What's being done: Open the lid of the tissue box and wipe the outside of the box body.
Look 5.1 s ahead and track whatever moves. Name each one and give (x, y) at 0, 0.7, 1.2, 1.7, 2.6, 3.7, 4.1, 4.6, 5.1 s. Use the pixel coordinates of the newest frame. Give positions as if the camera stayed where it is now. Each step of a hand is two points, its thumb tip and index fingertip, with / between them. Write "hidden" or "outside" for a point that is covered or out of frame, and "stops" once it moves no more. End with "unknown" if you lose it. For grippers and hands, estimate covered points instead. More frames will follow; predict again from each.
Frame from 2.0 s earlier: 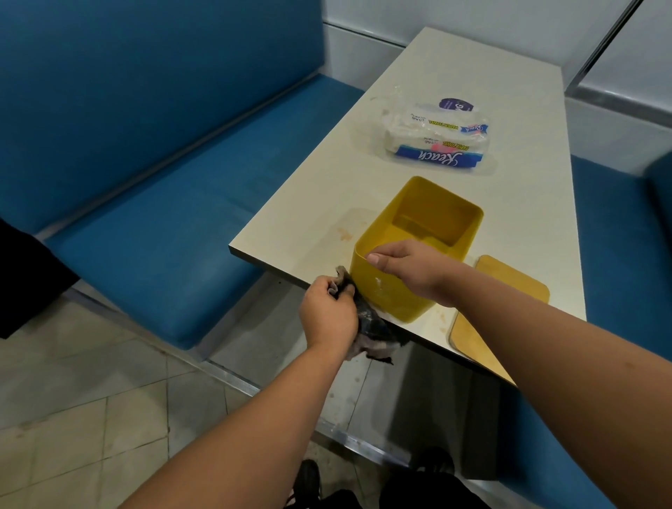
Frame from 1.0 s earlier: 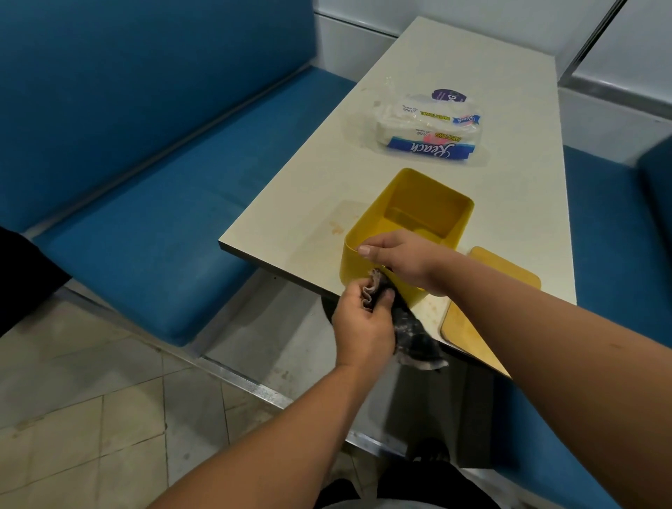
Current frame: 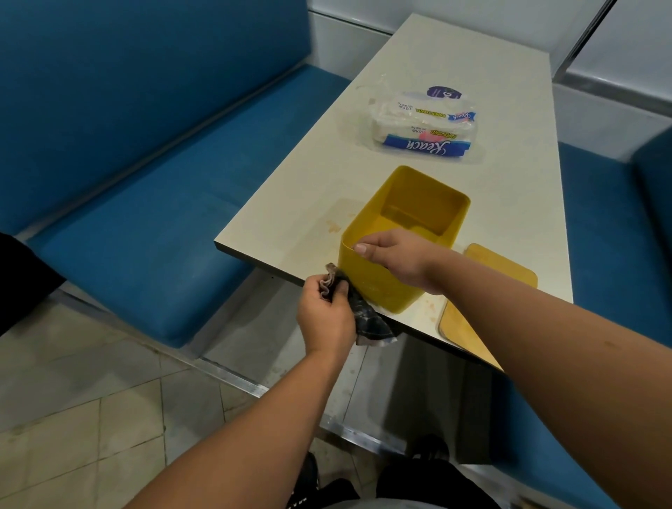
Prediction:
yellow plastic tissue box body: (403, 236) (403, 236) (402, 237) (403, 236) (403, 237) (404, 235) (403, 239) (403, 239) (397, 254)
dark grey cleaning cloth: (359, 309) (376, 308) (387, 324) (402, 308) (409, 309) (351, 303) (323, 254) (380, 298) (387, 317)
left hand: (343, 278)/(340, 278) (355, 275)/(351, 275) (367, 295)/(363, 291) (376, 278)/(373, 273) (401, 290)/(376, 274) (335, 278)/(327, 271) (360, 198)/(332, 199) (415, 270)/(396, 276) (416, 285)/(396, 288)
right hand: (354, 246)/(351, 244) (355, 245)/(351, 244) (356, 245)/(353, 243) (355, 246)/(350, 249) (355, 245)/(355, 254) (355, 244)/(350, 246) (440, 224)/(465, 226) (445, 205)/(427, 185) (429, 211)/(409, 190)

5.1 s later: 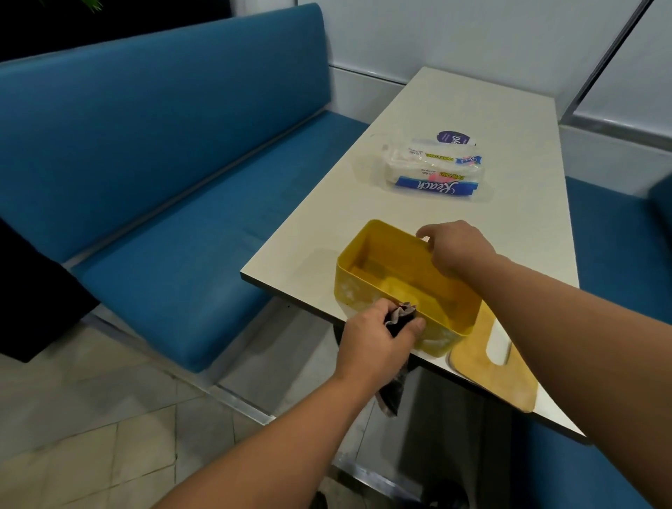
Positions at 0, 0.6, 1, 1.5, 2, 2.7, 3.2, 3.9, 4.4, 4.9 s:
dark grey cleaning cloth: (397, 346) (342, 332) (357, 326) (332, 322) (340, 304) (332, 320) (335, 301) (332, 293) (339, 297) (360, 296)
left hand: (424, 317)/(405, 320) (339, 291)/(338, 290) (350, 282)/(348, 285) (329, 303)/(325, 289) (339, 284)/(326, 271) (327, 299)/(315, 293) (328, 280)/(320, 274) (329, 275)/(322, 264) (331, 274)/(320, 268) (350, 275)/(339, 272)
right hand: (437, 248)/(418, 228) (372, 279)/(370, 279) (373, 279)/(370, 277) (373, 280)/(374, 290) (373, 279)/(369, 279) (373, 279)/(368, 278) (372, 280)/(366, 277) (373, 278)/(366, 279) (373, 279)/(367, 278) (373, 279)/(370, 295)

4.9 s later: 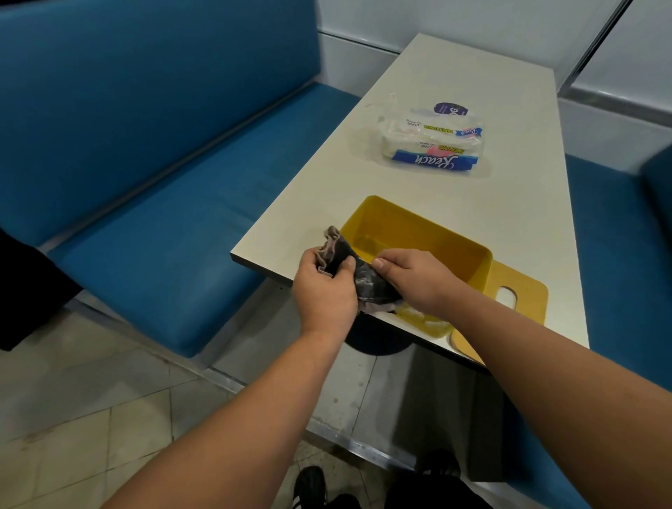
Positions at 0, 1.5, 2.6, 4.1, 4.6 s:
dark grey cleaning cloth: (360, 276) (334, 300) (338, 314) (347, 312) (360, 319)
left hand: (349, 254)/(338, 250) (345, 265)/(339, 266) (346, 279)/(344, 274) (341, 280)/(340, 289) (366, 294)/(363, 299)
right hand: (374, 258)/(370, 275) (374, 257)/(368, 259) (373, 257)/(371, 268) (372, 258)/(367, 267) (373, 259)/(373, 272)

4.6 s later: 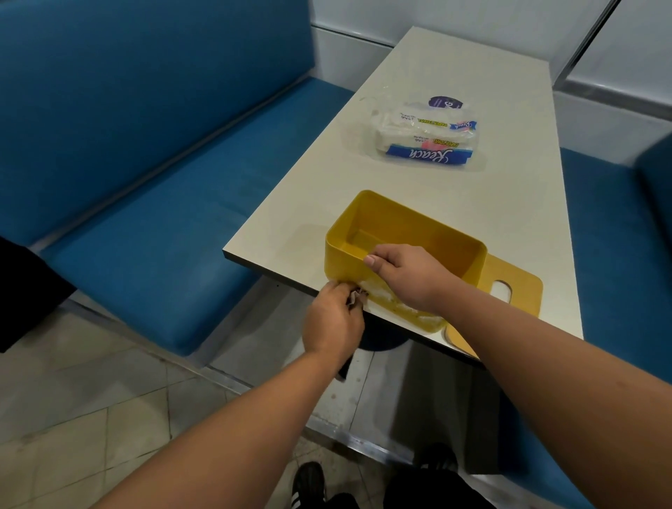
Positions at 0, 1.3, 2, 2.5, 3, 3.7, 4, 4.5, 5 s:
dark grey cleaning cloth: (354, 315) (351, 302) (368, 296) (361, 294) (354, 293) (353, 308) (356, 310) (359, 311) (378, 338)
left hand: (360, 290)/(357, 294) (360, 278)/(357, 276) (376, 273)/(374, 269) (368, 272)/(366, 268) (362, 270)/(359, 268) (362, 288)/(359, 288) (363, 292)/(362, 292) (356, 279)/(355, 278) (371, 300)/(372, 304)
right hand: (366, 254)/(366, 267) (365, 251)/(362, 265) (391, 267)/(385, 277) (390, 267)/(383, 272) (389, 268)/(384, 276) (390, 267)/(385, 274) (391, 268)/(386, 276) (391, 268)/(385, 271) (391, 268)/(385, 271)

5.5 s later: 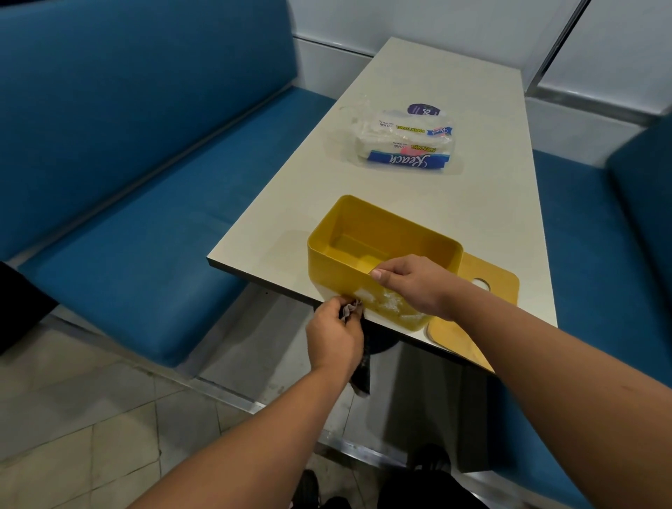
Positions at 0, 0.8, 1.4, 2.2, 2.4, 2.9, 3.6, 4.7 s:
dark grey cleaning cloth: (360, 341) (367, 330) (366, 328) (387, 354) (398, 358) (361, 351) (362, 334) (389, 322)
left hand: (356, 303)/(355, 303) (364, 296)/(363, 296) (370, 302)/(367, 305) (382, 314)/(382, 319) (389, 320)/(390, 326) (356, 313)/(354, 315) (361, 301)/(358, 303) (390, 295)/(388, 294)
right hand: (371, 270)/(368, 275) (372, 269)/(367, 274) (370, 269)/(367, 273) (371, 271)/(369, 270) (370, 270)/(368, 270) (383, 261)/(377, 270) (386, 266)/(392, 278) (359, 267)/(375, 280)

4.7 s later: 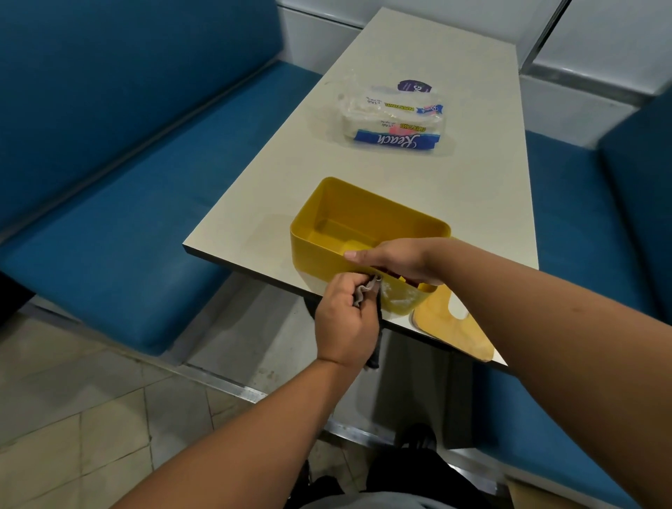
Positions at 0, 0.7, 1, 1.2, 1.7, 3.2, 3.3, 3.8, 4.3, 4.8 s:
dark grey cleaning cloth: (372, 311) (358, 310) (363, 308) (358, 310) (379, 306) (348, 313) (375, 331) (415, 316) (385, 331) (418, 333)
left hand: (373, 282)/(371, 281) (362, 288)/(360, 290) (367, 297)/(363, 294) (363, 298)/(358, 295) (383, 298)/(376, 299) (354, 292)/(352, 294) (380, 300)/(378, 303) (417, 301)/(415, 298) (372, 295)/(372, 294) (415, 304)/(412, 305)
right hand: (341, 254)/(360, 266) (340, 255)/(360, 259) (335, 255)/(353, 261) (339, 252)/(354, 257) (340, 254)/(356, 260) (337, 254)/(355, 258) (339, 256)/(357, 259) (346, 255)/(357, 260) (340, 256)/(353, 256) (344, 253)/(351, 255)

